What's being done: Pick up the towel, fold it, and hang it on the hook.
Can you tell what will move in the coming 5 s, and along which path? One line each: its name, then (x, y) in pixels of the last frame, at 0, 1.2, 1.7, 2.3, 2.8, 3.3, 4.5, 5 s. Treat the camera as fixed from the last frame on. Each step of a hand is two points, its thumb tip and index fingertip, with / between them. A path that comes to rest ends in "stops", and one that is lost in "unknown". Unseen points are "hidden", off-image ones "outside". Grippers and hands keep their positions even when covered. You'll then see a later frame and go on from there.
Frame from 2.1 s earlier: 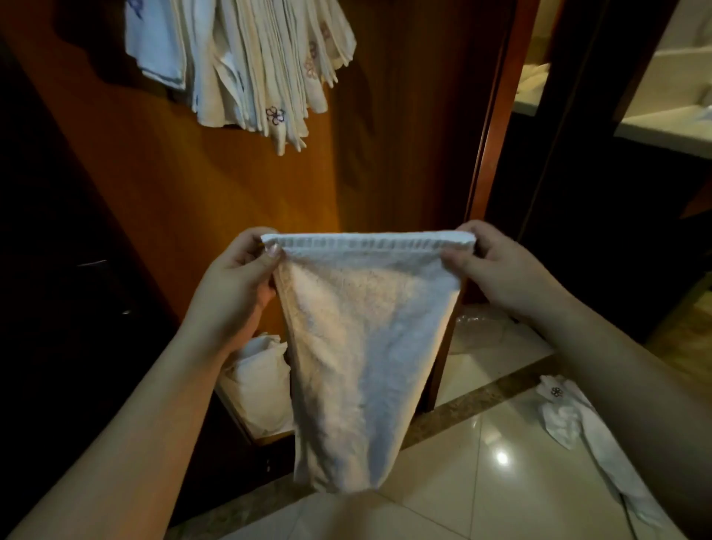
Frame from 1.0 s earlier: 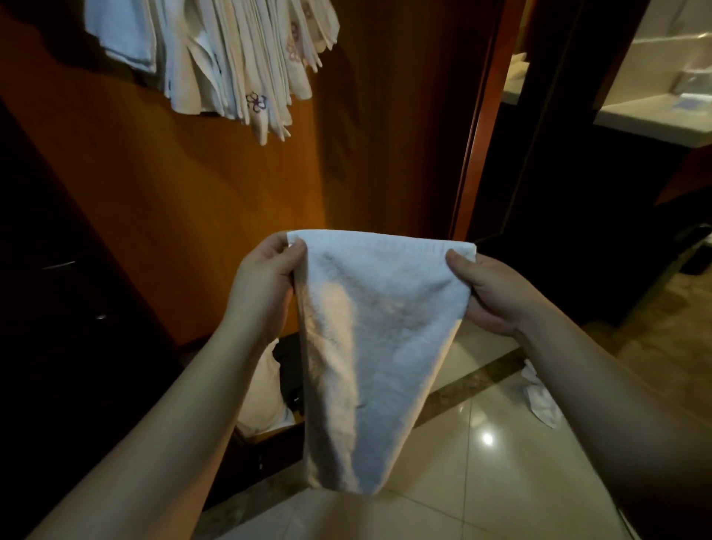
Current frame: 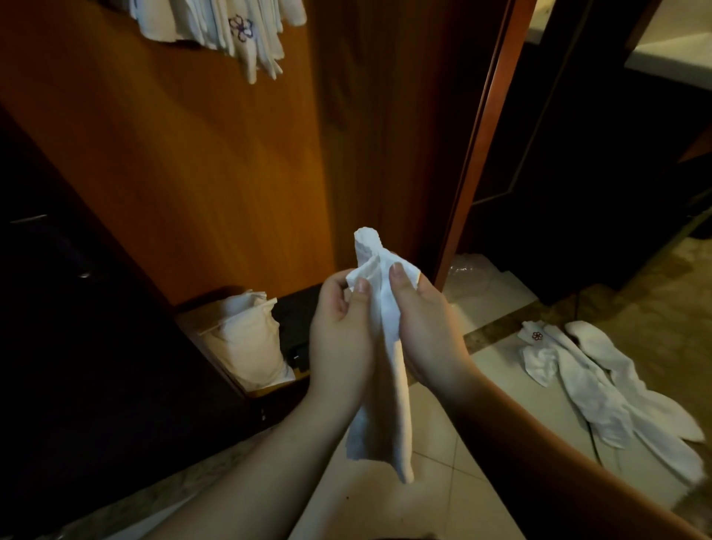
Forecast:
white hand towel: (384, 356) (391, 359) (403, 308) (387, 263) (360, 241) (385, 258) (444, 91) outside
left hand: (359, 280)/(367, 271) (417, 291)/(422, 255) (383, 237)/(387, 220) (383, 123)/(374, 126) (345, 54)/(325, 62) (361, 14)/(340, 18) (395, 183)/(411, 184) (455, 152)/(396, 75)
right hand: (392, 267)/(372, 263) (390, 311)/(388, 276) (423, 183)/(397, 150) (432, 204)/(380, 215) (387, 245)/(365, 231) (387, 264)/(370, 249) (492, 0)/(450, 37) outside

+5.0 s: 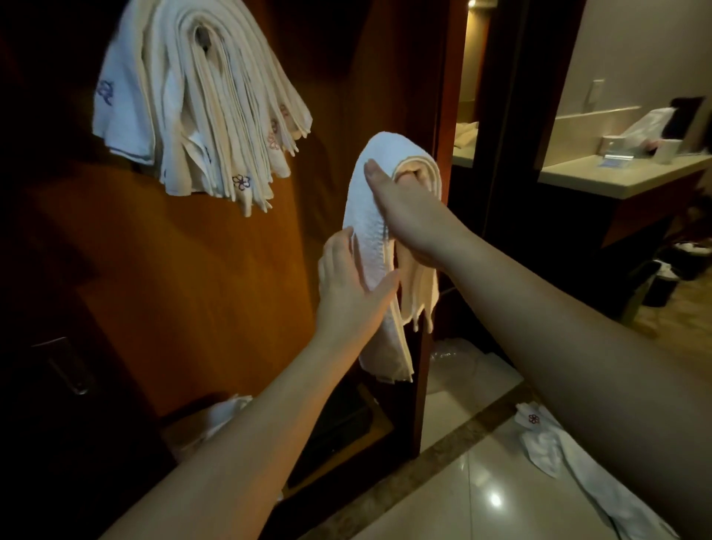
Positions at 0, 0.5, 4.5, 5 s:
white hand towel: (384, 156) (407, 115) outside hidden
left hand: (399, 270)/(353, 223) (371, 232)/(408, 240) (245, 196)/(239, 200) (427, 320)/(418, 309)
right hand: (364, 155)/(376, 179) (362, 107)/(378, 134) (316, 203)/(328, 205) (450, 346)/(450, 333)

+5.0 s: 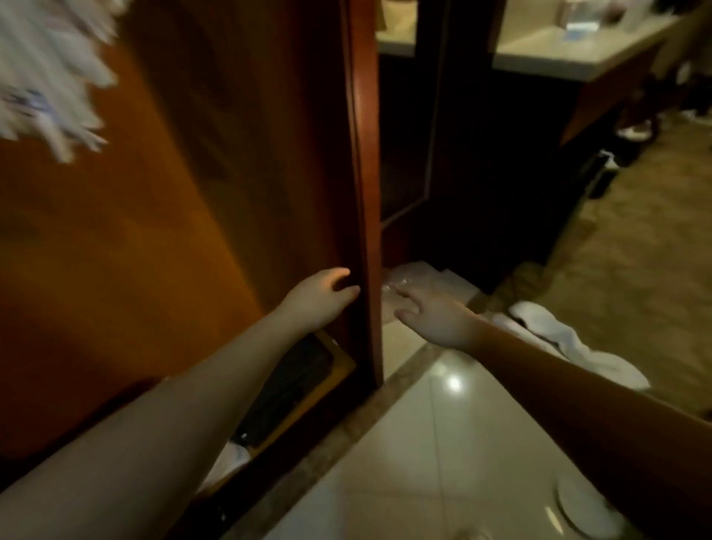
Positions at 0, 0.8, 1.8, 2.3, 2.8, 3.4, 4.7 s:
white towel with purple flower: hidden (493, 351) (493, 351) (495, 351) (518, 330) (581, 256) (541, 257)
left hand: (360, 282)/(348, 265) (538, 337)/(524, 332) (486, 342)/(482, 346) (489, 349)/(483, 355) (503, 322)/(502, 322) (567, 235)/(566, 234) (574, 109)/(571, 136)
right hand: (393, 309)/(394, 289) (591, 387)/(591, 385) (516, 371)/(517, 377) (502, 361)/(502, 369) (540, 338)/(537, 342) (625, 247)/(619, 247) (687, 119)/(674, 110)

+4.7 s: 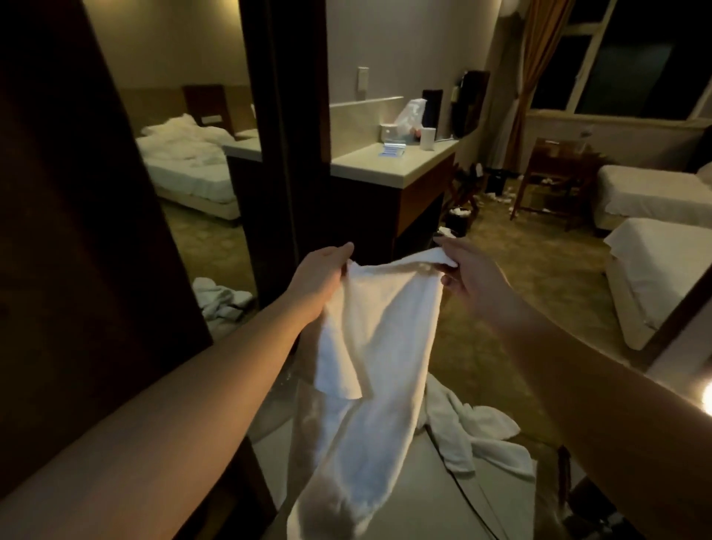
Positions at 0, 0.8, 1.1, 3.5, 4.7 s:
white towel with purple flower: (367, 379) outside outside hidden hidden
left hand: (356, 248)/(358, 272) outside outside unknown
right hand: (445, 247)/(435, 240) (181, 447)/(200, 439) (174, 514)/(208, 490) unknown

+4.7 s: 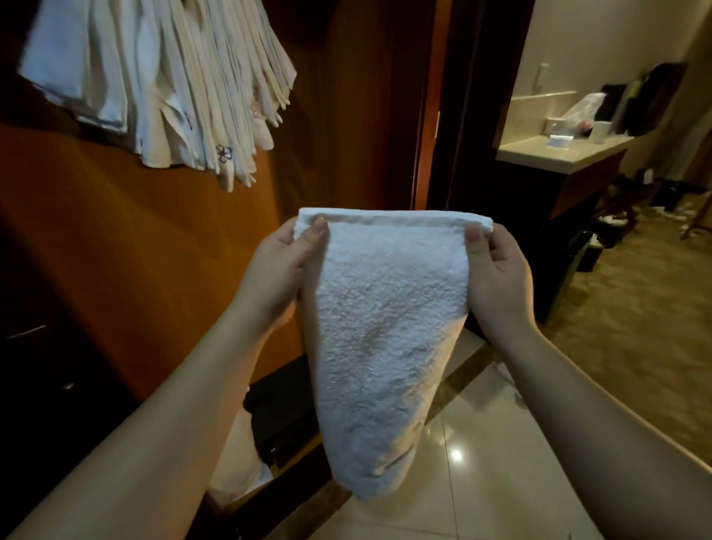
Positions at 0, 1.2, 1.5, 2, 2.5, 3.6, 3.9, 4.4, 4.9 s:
white towel with purple flower: (384, 351) (358, 340) (367, 356) (360, 394) (347, 417) (344, 421) (353, 393) (376, 366) (346, 335)
left hand: (325, 217)/(340, 217) (304, 171)/(319, 181) (302, 238)/(316, 248) (298, 276)/(315, 277) (335, 300)/(353, 298) (358, 301)/(367, 298) (310, 267)/(305, 252) (355, 250)/(363, 250) (333, 201)/(333, 208)
right hand: (474, 216)/(456, 228) (432, 212)/(407, 214) (407, 249)/(395, 247) (394, 287)/(378, 293) (363, 309)/(345, 308) (346, 345)/(339, 323) (365, 289)/(354, 279) (390, 254)/(376, 250) (369, 317)/(386, 286)

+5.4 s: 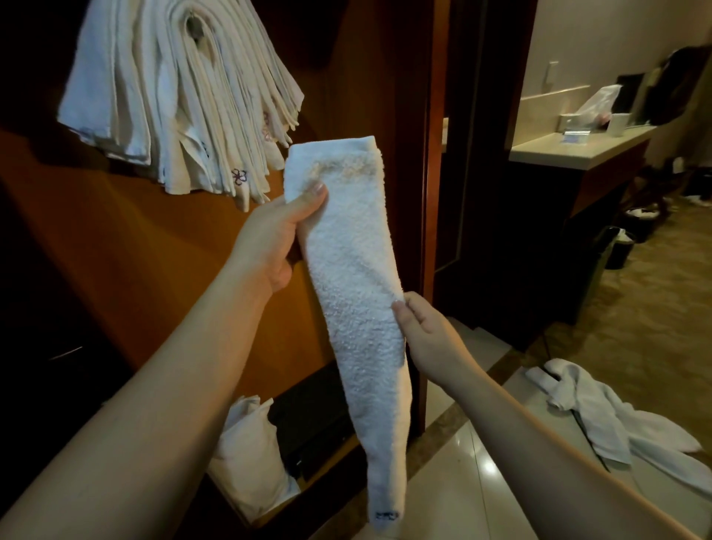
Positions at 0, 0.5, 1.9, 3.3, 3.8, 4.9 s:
white towel with purple flower: (365, 328) (394, 336) (376, 330) (374, 338) (376, 346) (425, 185)
left hand: (325, 189)/(326, 193) (337, 189)/(336, 190) (327, 165)/(314, 177) (339, 157)/(330, 163) (322, 205)/(330, 221) (329, 330)/(323, 333)
right hand: (394, 300)/(389, 317) (425, 294)/(417, 312) (393, 347)/(387, 349) (395, 357)/(398, 368) (374, 329)/(375, 326) (435, 179)/(432, 186)

